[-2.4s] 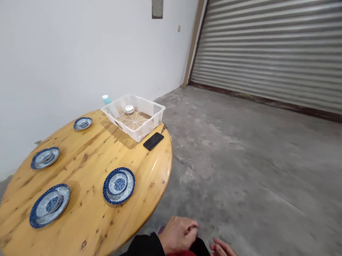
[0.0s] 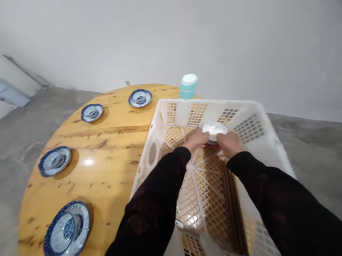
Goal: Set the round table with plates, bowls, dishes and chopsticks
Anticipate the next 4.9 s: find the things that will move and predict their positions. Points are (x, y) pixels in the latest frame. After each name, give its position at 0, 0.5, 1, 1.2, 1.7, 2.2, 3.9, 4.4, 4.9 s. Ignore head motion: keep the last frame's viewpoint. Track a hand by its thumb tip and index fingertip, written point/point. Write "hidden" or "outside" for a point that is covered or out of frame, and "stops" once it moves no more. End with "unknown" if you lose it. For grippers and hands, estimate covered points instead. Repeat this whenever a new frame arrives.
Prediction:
small white dish: (214, 130) (208, 121) outside outside outside outside (100, 140) (98, 140) (87, 139)
left hand: (209, 135)/(208, 134) (198, 126)/(191, 119) unknown

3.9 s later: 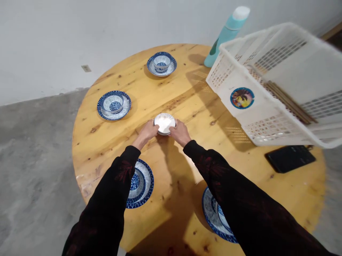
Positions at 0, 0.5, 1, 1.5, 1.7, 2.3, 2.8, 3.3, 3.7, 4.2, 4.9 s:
small white dish: (164, 122) (165, 122) (174, 117) (247, 174) (279, 201) (274, 193) (273, 192) (274, 191) (277, 192) (278, 192) (272, 196)
left hand: (158, 127)/(161, 124) (156, 122)/(155, 118) (163, 117)/(163, 116) (233, 168)/(230, 171) (268, 188)/(263, 190) (248, 212)/(241, 203) outside/(302, 234) (315, 248)/(289, 213) outside/(291, 225) outside outside/(244, 249)
right hand: (170, 128)/(169, 123) (174, 124)/(175, 121) (186, 122)/(185, 122) (264, 179)/(259, 177) (294, 206)/(285, 203) (294, 206)/(283, 201) (295, 204)/(282, 197) (297, 201)/(284, 194) (301, 201)/(291, 197) (297, 201)/(286, 200) (325, 217)/(314, 212)

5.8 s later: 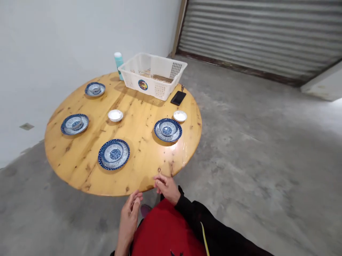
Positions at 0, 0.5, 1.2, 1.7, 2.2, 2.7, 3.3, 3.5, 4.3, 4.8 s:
small white dish: (115, 114) (115, 114) (115, 114) (117, 118) (121, 114) (143, 143) (141, 147) stops
left hand: (139, 196)/(139, 191) (113, 223)/(117, 213) (96, 176)/(101, 174) (102, 135)/(105, 135) (103, 131)/(108, 131) (126, 163)/(133, 160) (99, 165)/(101, 172) (99, 161)/(101, 167) (104, 159)/(105, 165) (104, 160)/(106, 165)
right hand: (156, 180)/(153, 180) (134, 202)/(131, 202) (126, 129)/(126, 131) (120, 119)/(124, 121) (126, 115)/(128, 117) (149, 146)/(151, 145) unknown

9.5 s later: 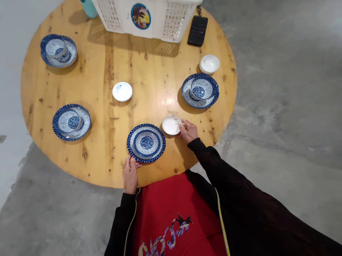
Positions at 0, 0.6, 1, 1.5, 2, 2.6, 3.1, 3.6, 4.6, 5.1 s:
small white dish: (122, 91) (122, 91) (122, 91) (122, 91) (122, 91) (122, 91) (126, 95) (120, 99) (101, 140) (99, 138)
left hand: (133, 157)/(135, 156) (129, 163)/(132, 160) (128, 168)/(130, 165) (99, 204)/(105, 194) (68, 246)/(79, 227) (49, 211)/(61, 202) (56, 170)/(67, 167) (70, 159)/(78, 158) (60, 134)/(64, 139) (75, 146)/(84, 147)
right hand: (179, 126)/(176, 122) (179, 125)/(178, 122) (191, 122)/(189, 122) (171, 152)/(169, 148) (109, 188)/(111, 182) unknown

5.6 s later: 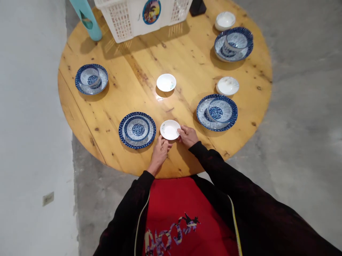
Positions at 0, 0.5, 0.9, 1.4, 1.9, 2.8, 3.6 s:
small white dish: (166, 82) (166, 82) (166, 82) (163, 80) (153, 93) (85, 106) (85, 104)
left hand: (168, 140)/(167, 135) (167, 141)/(166, 135) (164, 144)/(163, 138) (159, 154)/(160, 150) (150, 144)/(153, 139) (100, 114)/(101, 116) (100, 113)/(102, 109)
right hand: (178, 130)/(174, 131) (177, 130)/(173, 129) (181, 122)/(179, 121) (169, 87)/(169, 90) (163, 99)/(162, 98) (114, 109)/(113, 111) (115, 109)/(114, 110)

